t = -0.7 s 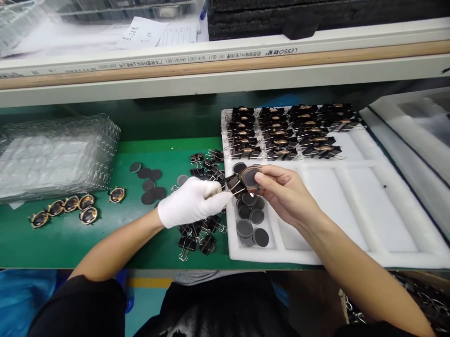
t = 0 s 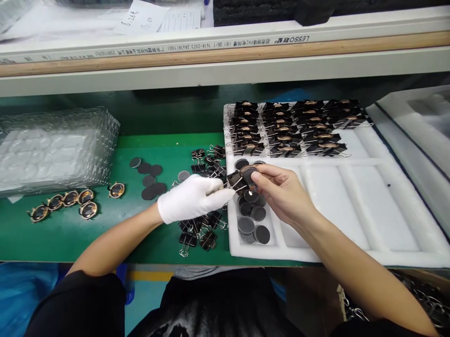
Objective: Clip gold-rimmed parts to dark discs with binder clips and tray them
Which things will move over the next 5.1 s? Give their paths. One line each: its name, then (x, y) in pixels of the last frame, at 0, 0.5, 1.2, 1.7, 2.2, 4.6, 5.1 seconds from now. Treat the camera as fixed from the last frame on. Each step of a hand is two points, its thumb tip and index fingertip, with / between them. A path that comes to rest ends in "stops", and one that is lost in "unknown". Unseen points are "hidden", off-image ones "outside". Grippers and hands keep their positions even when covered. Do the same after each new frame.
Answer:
gold-rimmed part with dark disc: (250, 176) (273, 160) (241, 200) (258, 190) (261, 207) hidden hidden
black binder clip: (237, 181) (272, 173) hidden hidden (273, 204) hidden hidden
black binder clip: hidden (184, 186) (227, 188) (231, 192) (243, 210) hidden hidden
left hand: (230, 190)/(209, 200) (188, 180)/(166, 184) (226, 200)/(200, 194) (223, 200)/(200, 200) (233, 218)/(206, 215) (149, 170)/(155, 163) (119, 205)/(106, 191)
right hand: (252, 173)/(247, 172) (273, 154)/(267, 159) (238, 202)/(233, 196) (253, 195)/(248, 192) (256, 213)/(249, 210) (320, 187)/(309, 172) unknown

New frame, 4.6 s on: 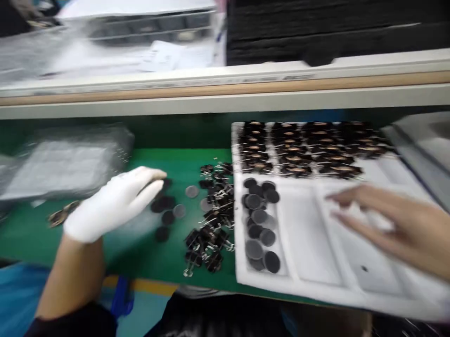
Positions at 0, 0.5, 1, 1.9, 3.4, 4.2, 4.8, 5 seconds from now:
gold-rimmed part: (126, 202) (126, 202) (142, 205) (220, 209) (238, 227) (257, 197) (264, 197) (253, 220)
dark round disc: hidden hidden hidden (223, 213) (239, 230) (258, 199) (265, 199) (254, 222)
black binder clip: hidden hidden hidden hidden (238, 205) (245, 203) (264, 213) (253, 235)
black binder clip: hidden hidden hidden hidden hidden (206, 174) (210, 171) (240, 197)
left hand: (159, 188)/(164, 180) (127, 217)/(116, 203) (147, 209)/(145, 202) (226, 217)/(235, 200) (230, 213)/(208, 214) (233, 204)/(222, 220) (208, 164)/(200, 175) (228, 183)/(220, 202)

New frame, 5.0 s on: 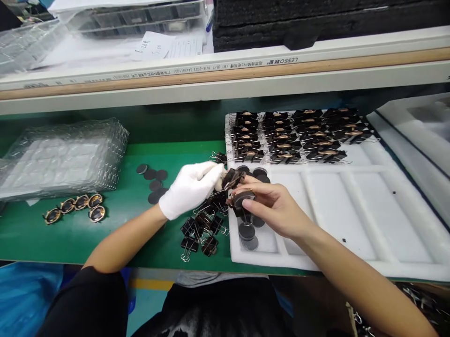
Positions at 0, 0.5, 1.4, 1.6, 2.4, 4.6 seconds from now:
gold-rimmed part: (243, 198) (245, 195) (242, 216) (254, 214) (362, 134) hidden
dark round disc: (244, 199) (246, 197) (243, 217) (254, 216) hidden hidden
black binder clip: (243, 212) (248, 216) (257, 223) (274, 225) (368, 138) hidden
black binder clip: (231, 178) (228, 184) (231, 208) (228, 205) (354, 137) hidden
gold-rimmed part: (97, 213) (97, 213) (97, 213) (97, 213) hidden (122, 213)
left hand: (219, 166)/(214, 186) (222, 190)/(197, 195) (224, 203)/(203, 213) (225, 184)/(213, 214) (168, 176)/(181, 192) (123, 205)/(125, 200)
right hand: (240, 199)/(231, 194) (242, 197)/(234, 196) (257, 205)/(233, 187) (265, 226)/(254, 203) (368, 138)/(350, 132) (256, 223)/(252, 213)

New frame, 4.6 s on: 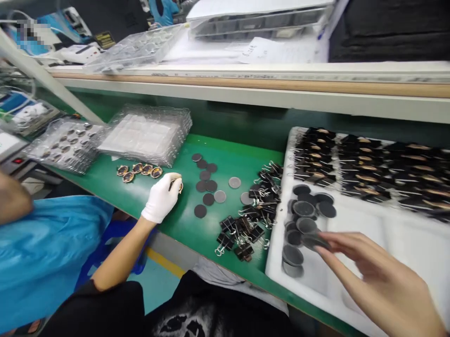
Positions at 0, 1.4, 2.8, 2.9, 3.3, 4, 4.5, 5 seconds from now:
gold-rimmed part: (178, 186) (328, 201) (358, 190) (358, 190) (347, 191) (381, 197) (345, 204) (315, 209)
dark round disc: (316, 241) (313, 202) (338, 196) (337, 196) (329, 196) (349, 200) (322, 205) (301, 210)
black binder clip: hidden (279, 169) (310, 197) (309, 198) (308, 200) (340, 211) (323, 220) (307, 229)
black binder clip: hidden hidden hidden hidden hidden hidden (281, 179) (291, 180)
left hand: (179, 180)/(180, 176) (280, 159)/(262, 164) (298, 205)/(267, 204) (299, 206)/(268, 204) (298, 207)/(271, 208) (283, 178)/(274, 178) (280, 174)/(271, 172) (276, 180)/(275, 180)
right hand: (318, 248)/(316, 236) (315, 198)/(307, 198) (338, 194)/(329, 195) (338, 195)/(327, 194) (329, 196)/(317, 196) (349, 191)/(334, 195) (324, 201)/(310, 197) (298, 205)/(287, 209)

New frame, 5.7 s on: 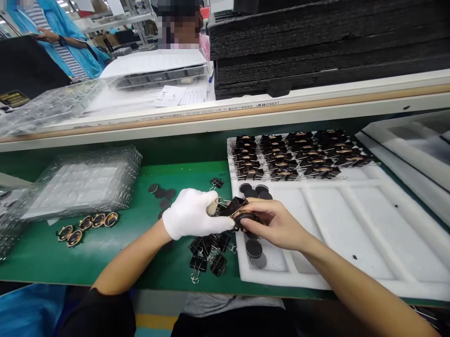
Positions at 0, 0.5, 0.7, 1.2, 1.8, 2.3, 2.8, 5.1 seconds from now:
gold-rimmed part: (245, 219) (250, 217) (261, 210) (261, 216) (257, 219) (269, 201) (401, 166) hidden
dark round disc: (246, 221) (250, 219) (262, 210) (262, 216) (257, 219) hidden hidden hidden
black binder clip: hidden hidden hidden (273, 216) (269, 224) (274, 216) (391, 169) hidden
black binder clip: (234, 206) (237, 204) (240, 208) (247, 216) (243, 215) (269, 186) hidden hidden
left hand: (224, 216)/(205, 212) (227, 210)/(212, 213) (225, 206)/(215, 218) (232, 215)/(222, 226) (232, 210)/(224, 224) (233, 199)/(240, 230) (183, 211)/(198, 219) (80, 226)/(73, 220)
right hand: (240, 221)/(233, 221) (246, 216)/(242, 219) (254, 211)/(250, 212) (256, 220)/(252, 221) (267, 216)/(247, 205) (271, 205)/(269, 201) (404, 167)/(409, 171) unknown

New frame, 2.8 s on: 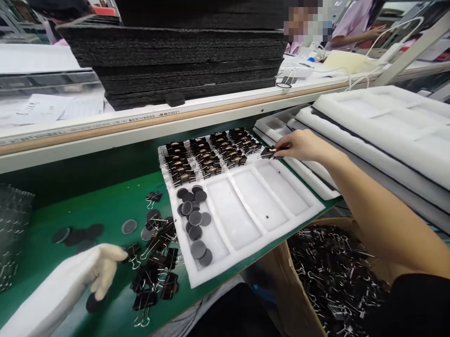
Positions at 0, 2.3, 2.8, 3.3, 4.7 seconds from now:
gold-rimmed part: outside outside outside (60, 285) (65, 249)
left hand: (97, 257)/(126, 255) outside outside (81, 289)/(71, 268) (94, 234)/(90, 232)

